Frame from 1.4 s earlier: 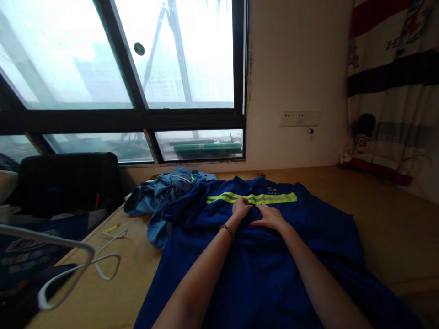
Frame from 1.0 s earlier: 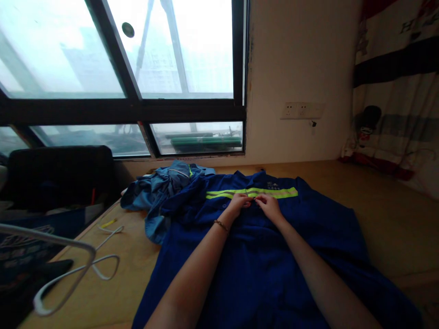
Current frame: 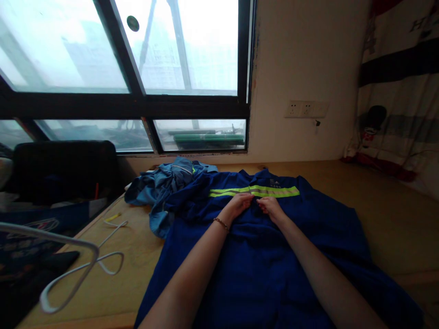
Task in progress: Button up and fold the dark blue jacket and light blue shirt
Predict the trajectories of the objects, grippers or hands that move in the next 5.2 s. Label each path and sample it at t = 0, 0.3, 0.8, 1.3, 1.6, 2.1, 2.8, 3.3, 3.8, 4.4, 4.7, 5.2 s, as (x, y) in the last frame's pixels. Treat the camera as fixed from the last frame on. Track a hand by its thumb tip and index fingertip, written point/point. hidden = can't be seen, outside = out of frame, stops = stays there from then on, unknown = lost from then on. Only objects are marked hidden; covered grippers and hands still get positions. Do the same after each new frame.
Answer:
dark blue jacket with yellow reflective stripe: (259, 244) (259, 244) (262, 244) (262, 244) (262, 243) (262, 244) (255, 231) (254, 221) (254, 222) (254, 222) (256, 222) (262, 226)
left hand: (253, 196)/(251, 198) (255, 203)/(259, 199) (254, 212)/(263, 201) (256, 212)/(264, 200) (260, 214)/(266, 203) (260, 214)/(265, 204) (244, 199)/(242, 191) (250, 197)/(248, 200) (255, 200)/(247, 201) (252, 197)/(247, 196) (256, 198)/(255, 198) (262, 210)/(266, 203)
right hand: (256, 200)/(259, 203) (259, 200)/(259, 200) (259, 197)/(262, 204) (261, 197)/(264, 202) (261, 195)/(264, 201) (261, 196)/(264, 201) (266, 189)/(265, 184) (257, 205)/(250, 200) (252, 203)/(252, 207) (254, 202)/(253, 206) (257, 201)/(256, 203) (265, 194)/(265, 199)

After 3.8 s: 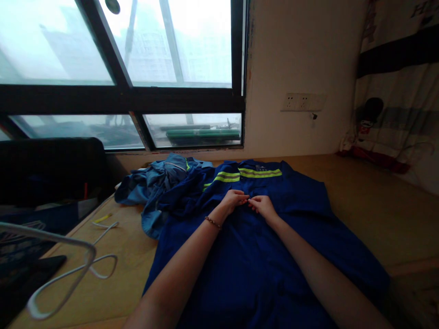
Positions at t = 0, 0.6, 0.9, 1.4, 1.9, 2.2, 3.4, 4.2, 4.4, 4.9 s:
dark blue jacket with yellow reflective stripe: (250, 219) (251, 220) (253, 219) (259, 223) (258, 221) (258, 219) (260, 214) (270, 217) (268, 214) (263, 205)
left hand: (251, 197)/(243, 198) (248, 194)/(244, 193) (253, 194)/(252, 194) (259, 207)/(263, 200) (258, 198)/(256, 192) (258, 199)/(255, 195) (259, 202)/(255, 193) (269, 212)/(263, 211) (266, 204)/(260, 205) (261, 194)/(259, 195)
right hand: (248, 200)/(248, 204) (250, 199)/(250, 203) (254, 198)/(253, 200) (261, 191)/(262, 195) (260, 192)/(260, 195) (258, 192)/(259, 198) (266, 192)/(265, 195) (271, 186)/(269, 186) (269, 196)/(268, 197) (266, 200)/(261, 199)

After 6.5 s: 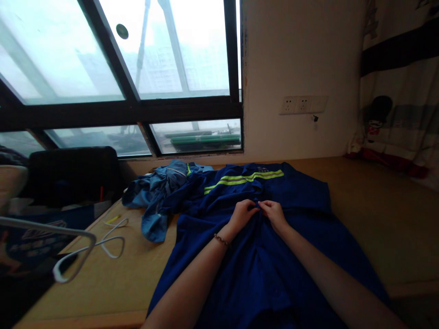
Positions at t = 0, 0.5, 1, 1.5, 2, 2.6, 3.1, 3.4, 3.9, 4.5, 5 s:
left hand: (258, 210)/(257, 207) (240, 205)/(244, 200) (259, 221)/(255, 216) (253, 220)/(249, 210) (250, 219)/(246, 212) (247, 214)/(246, 214) (251, 217)/(251, 218) (251, 217)/(247, 218) stops
right hand: (258, 202)/(258, 206) (265, 196)/(265, 201) (264, 190)/(262, 189) (253, 210)/(254, 212) (250, 215)/(252, 218) (252, 212)/(254, 216) (252, 212)/(251, 215) (252, 208)/(250, 214) (250, 211)/(251, 219) (253, 213)/(255, 208) (252, 216)/(257, 208)

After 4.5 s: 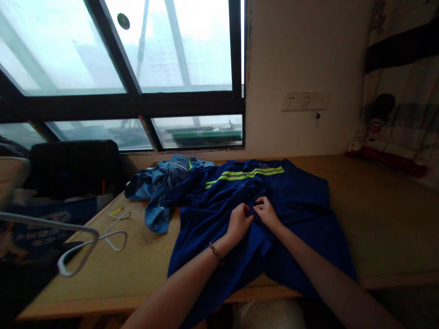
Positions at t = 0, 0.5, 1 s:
left hand: (252, 215)/(250, 213) (251, 213)/(250, 213) (236, 198)/(231, 195)
right hand: (254, 207)/(256, 202) (253, 209)/(258, 202) (274, 194)/(273, 191)

